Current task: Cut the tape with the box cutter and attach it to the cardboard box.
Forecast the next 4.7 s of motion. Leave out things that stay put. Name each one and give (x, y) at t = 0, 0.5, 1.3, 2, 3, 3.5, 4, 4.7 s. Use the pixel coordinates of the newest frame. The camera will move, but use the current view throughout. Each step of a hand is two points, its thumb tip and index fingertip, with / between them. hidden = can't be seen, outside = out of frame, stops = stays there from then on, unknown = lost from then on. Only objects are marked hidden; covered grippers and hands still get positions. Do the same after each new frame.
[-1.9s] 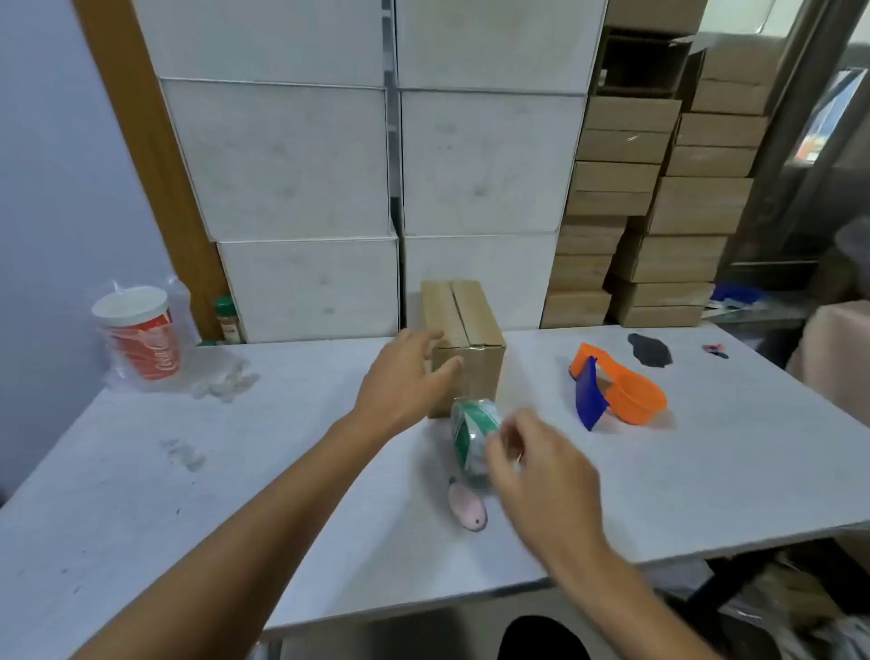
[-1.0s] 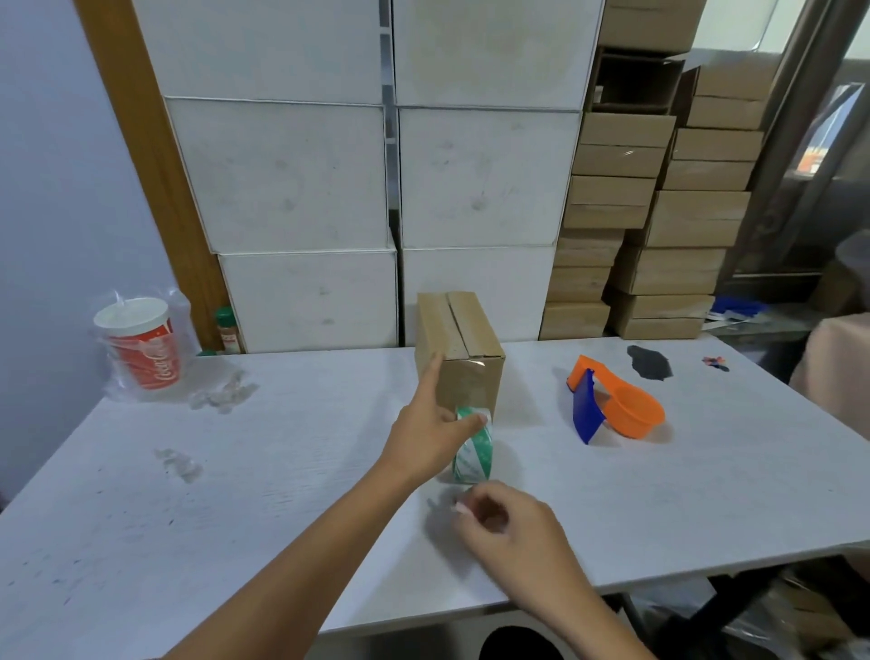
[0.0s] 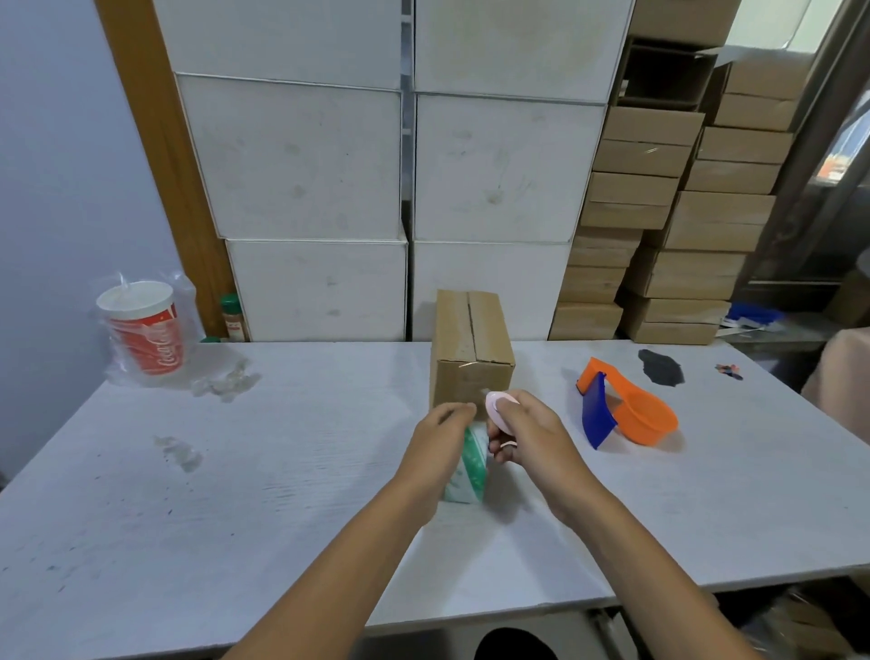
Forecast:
pink box cutter: (502, 411) (508, 411) (510, 415) (514, 446) (511, 411) (481, 387) (470, 379) (461, 382)
left hand: (468, 402)/(481, 409) (465, 379)/(458, 352) (474, 404)/(474, 345) (473, 410)/(470, 346) (473, 412)/(462, 347) (476, 410)/(461, 347) (475, 408)/(463, 348) (464, 396)/(451, 342)
right hand: (499, 399)/(478, 403) (503, 395)/(485, 400) (473, 421)/(489, 404) (473, 454)/(488, 439) (508, 403)/(497, 407) (473, 384)/(471, 389) (471, 380)/(468, 385) (466, 384)/(466, 390)

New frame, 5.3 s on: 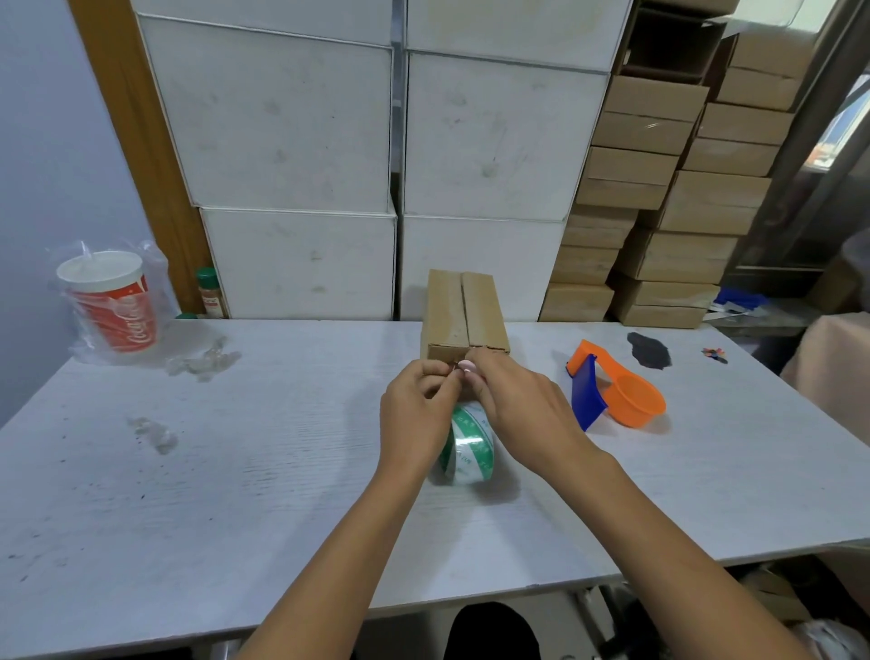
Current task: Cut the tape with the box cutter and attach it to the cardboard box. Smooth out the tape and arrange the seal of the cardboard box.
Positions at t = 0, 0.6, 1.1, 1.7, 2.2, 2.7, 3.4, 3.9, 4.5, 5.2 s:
pink box cutter: (468, 367) (460, 364) (461, 362) (469, 366) (485, 376) (510, 391) (530, 452) stops
green and white tape roll: (468, 445) (472, 449) (473, 448) (475, 448) (474, 446) (472, 446) (478, 457) (479, 462) (475, 453) (466, 438)
left hand: (457, 370)/(452, 373) (453, 381)/(465, 384) (452, 375)/(466, 381) (453, 376)/(467, 378) (448, 374)/(460, 374) (449, 374)/(460, 377) (465, 401)/(458, 386) (469, 408)/(463, 384) (477, 407)/(455, 372) (461, 347)/(467, 338)
right hand: (468, 370)/(469, 373) (460, 366)/(463, 378) (461, 367)/(469, 374) (464, 375)/(467, 373) (490, 388)/(482, 375) (507, 397)/(504, 387) (530, 419)/(526, 383) (482, 349)/(497, 318) (468, 354)/(476, 329) (471, 358)/(471, 329)

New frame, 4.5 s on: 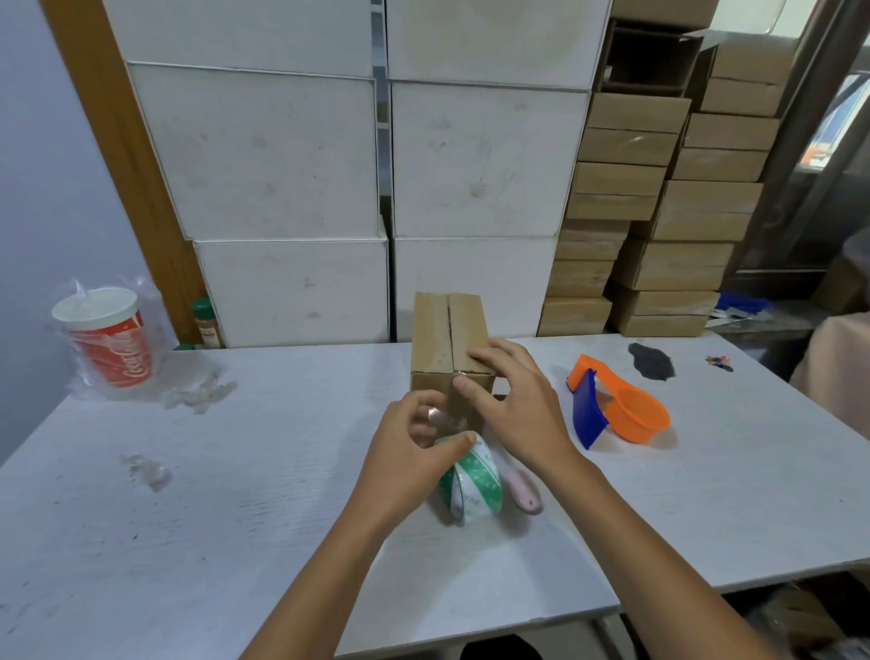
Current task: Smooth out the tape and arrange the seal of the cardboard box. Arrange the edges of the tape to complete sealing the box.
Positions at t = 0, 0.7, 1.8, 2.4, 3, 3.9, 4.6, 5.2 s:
green and white tape roll: (470, 480) (461, 465) (461, 465) (463, 480) (464, 501) (447, 495) stops
left hand: (472, 431)/(448, 396) (454, 369)/(460, 360) (439, 381)/(447, 361) (427, 423)/(432, 428) (456, 439)/(469, 448) (434, 442)/(450, 446) (441, 453)/(458, 438) (439, 451)/(445, 430)
right hand: (461, 376)/(469, 350) (465, 380)/(464, 350) (473, 378)/(470, 353) (464, 449)/(466, 451) (462, 486)/(481, 473) (456, 445)/(450, 441) (457, 444)/(447, 452) (458, 445)/(450, 453)

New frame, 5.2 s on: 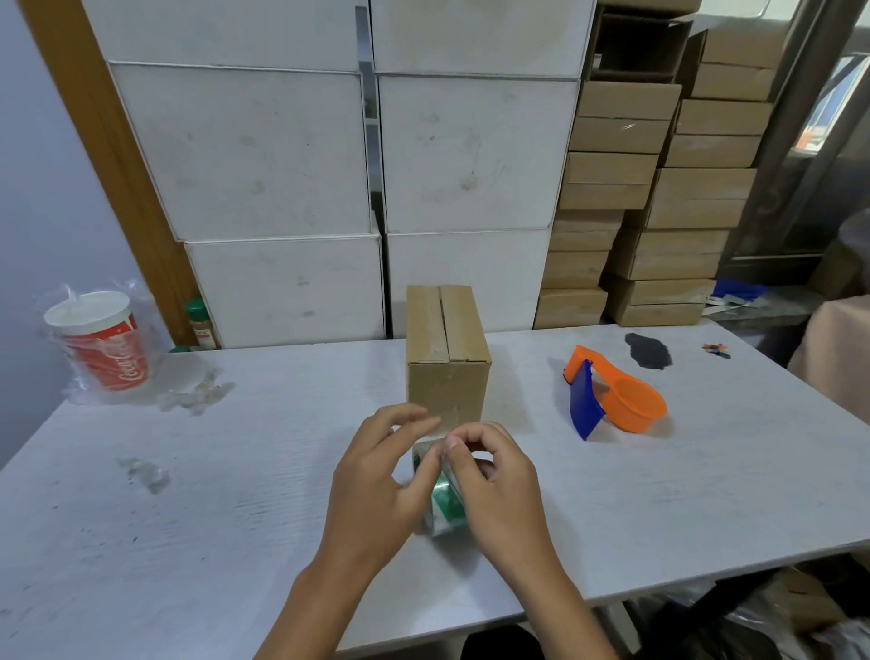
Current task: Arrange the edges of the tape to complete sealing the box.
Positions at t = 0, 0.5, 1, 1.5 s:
left hand: (434, 446)/(441, 424) (435, 445)/(439, 449) (428, 443)/(441, 442) (421, 450)/(434, 442)
right hand: (453, 439)/(446, 447) (450, 440)/(443, 429) (450, 439)/(445, 452) (444, 440)/(462, 449)

